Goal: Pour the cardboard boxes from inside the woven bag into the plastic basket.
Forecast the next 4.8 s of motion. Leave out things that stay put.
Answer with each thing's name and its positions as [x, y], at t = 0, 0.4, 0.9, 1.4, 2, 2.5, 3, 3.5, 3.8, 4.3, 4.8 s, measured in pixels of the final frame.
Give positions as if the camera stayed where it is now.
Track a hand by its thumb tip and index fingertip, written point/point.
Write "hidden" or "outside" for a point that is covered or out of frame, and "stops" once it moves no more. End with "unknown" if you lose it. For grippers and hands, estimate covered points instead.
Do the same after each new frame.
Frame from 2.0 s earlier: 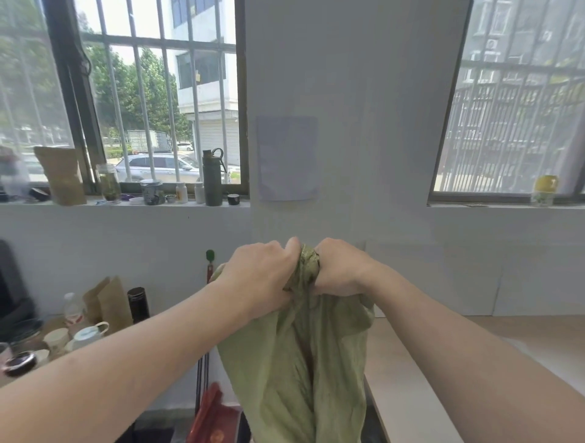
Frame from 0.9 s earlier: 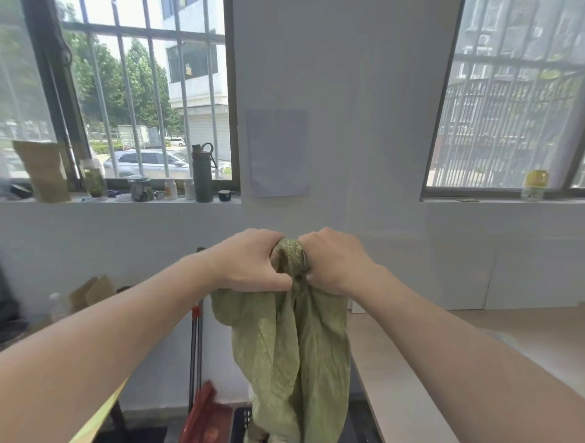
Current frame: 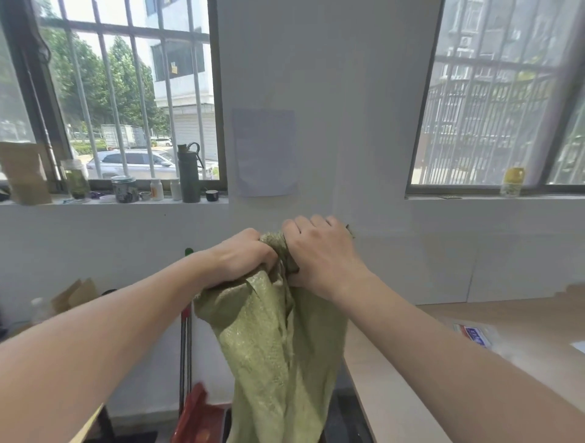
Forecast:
green woven bag: [279, 336] [276, 338] [281, 341] [283, 335] [279, 349] [260, 336] [279, 332] [277, 338] [264, 334] [277, 327] [286, 336]
left hand: [270, 267]/[256, 265] [281, 277]/[270, 273] [271, 271]/[263, 250] [267, 264]/[260, 266] [281, 295]/[266, 251] [261, 270]/[253, 260] [275, 265]/[262, 263] [269, 275]/[258, 246] [256, 270]/[254, 255] [265, 265]/[262, 262] [288, 294]/[272, 246]
right hand: [292, 280]/[296, 242] [301, 256]/[301, 247] [300, 276]/[303, 272] [292, 265]/[290, 241] [301, 268]/[302, 264] [284, 284]/[288, 250] [310, 254]/[297, 243] [298, 266]/[297, 264] [282, 277]/[290, 268] [314, 247]/[298, 235] [309, 252]/[302, 251]

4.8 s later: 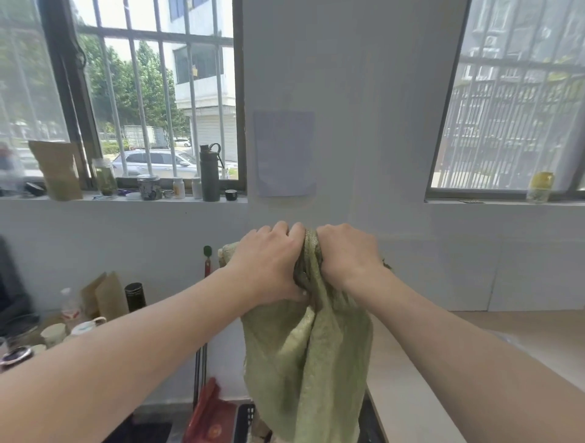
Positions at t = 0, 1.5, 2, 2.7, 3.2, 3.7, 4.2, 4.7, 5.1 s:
green woven bag: [307, 333] [304, 338] [285, 304] [299, 329] [284, 290] [284, 291] [295, 282] [287, 287] [281, 293]
left hand: [310, 292]/[295, 244] [298, 273]/[284, 241] [283, 255]/[281, 238] [305, 311]/[299, 212] [277, 246]/[281, 224] [291, 256]/[288, 230] [293, 247]/[285, 222] [299, 249]/[283, 245] [302, 270]/[292, 238]
right hand: [330, 252]/[324, 250] [325, 272]/[325, 268] [301, 291]/[304, 233] [331, 246]/[329, 252] [296, 267]/[306, 251] [301, 249]/[320, 228] [313, 261]/[330, 249] [308, 250]/[310, 208] [323, 252]/[319, 237]

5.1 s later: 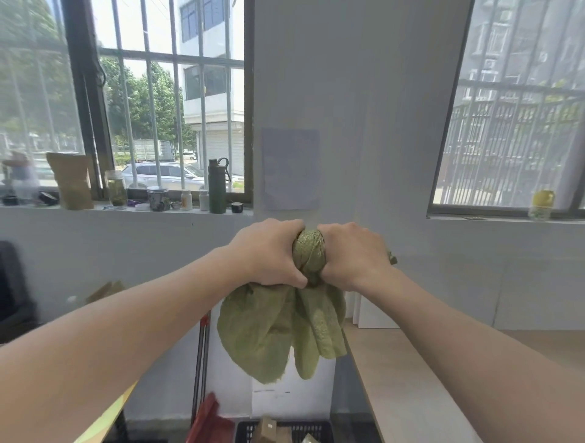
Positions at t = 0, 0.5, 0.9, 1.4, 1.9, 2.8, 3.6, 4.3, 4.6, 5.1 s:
green woven bag: [288, 301] [305, 284] [294, 313] [309, 315] [306, 308] [311, 304] [302, 293] [310, 275] [316, 263] [314, 263]
left hand: [308, 280]/[299, 249] [290, 267]/[296, 244] [302, 280]/[295, 273] [317, 305]/[305, 260] [301, 282]/[298, 264] [316, 308]/[304, 263] [296, 266]/[286, 260] [319, 287]/[304, 252] [299, 281]/[288, 247] [316, 269]/[302, 254]
right hand: [328, 263]/[325, 249] [322, 285]/[327, 272] [327, 290]/[327, 252] [341, 286]/[335, 274] [321, 303]/[328, 269] [337, 276]/[334, 259] [311, 292]/[312, 226] [330, 266]/[333, 244] [323, 272]/[332, 251] [318, 293]/[323, 228]

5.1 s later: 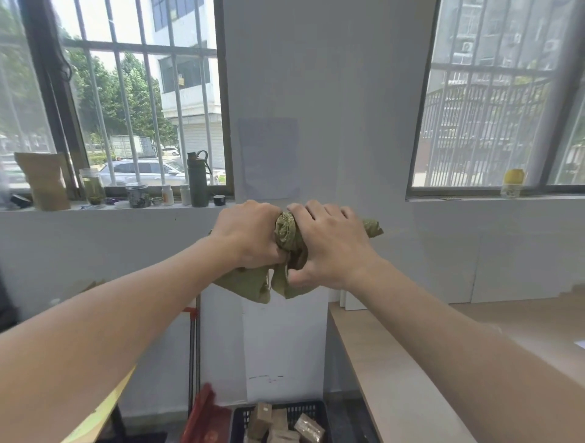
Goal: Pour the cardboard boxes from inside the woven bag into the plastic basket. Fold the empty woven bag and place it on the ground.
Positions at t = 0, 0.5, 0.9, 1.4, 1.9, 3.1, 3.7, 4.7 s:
green woven bag: [287, 245] [289, 249] [297, 245] [298, 252] [293, 288] outside outside outside
left hand: [289, 250]/[275, 237] [297, 260]/[277, 248] [300, 264]/[280, 233] [288, 260]/[280, 247] [285, 300]/[279, 285] outside/[252, 426] outside outside
right hand: [291, 273]/[295, 212] [312, 267]/[307, 220] [321, 243]/[317, 229] [306, 276]/[299, 231] [300, 302]/[302, 271] outside outside outside

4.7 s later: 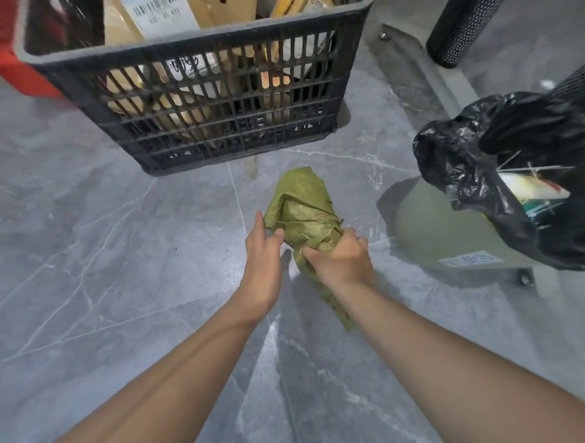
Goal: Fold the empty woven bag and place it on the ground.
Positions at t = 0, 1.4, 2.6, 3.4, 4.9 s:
green woven bag: [307, 224] [319, 231] stops
black and green utility knife: hidden [421, 348] [464, 201] hidden hidden
left hand: [279, 228]/[257, 210] [404, 283]/[378, 232] [353, 125]/[303, 95] unknown
right hand: [302, 247]/[335, 241] [414, 357]/[418, 343] [413, 206]/[411, 202] unknown

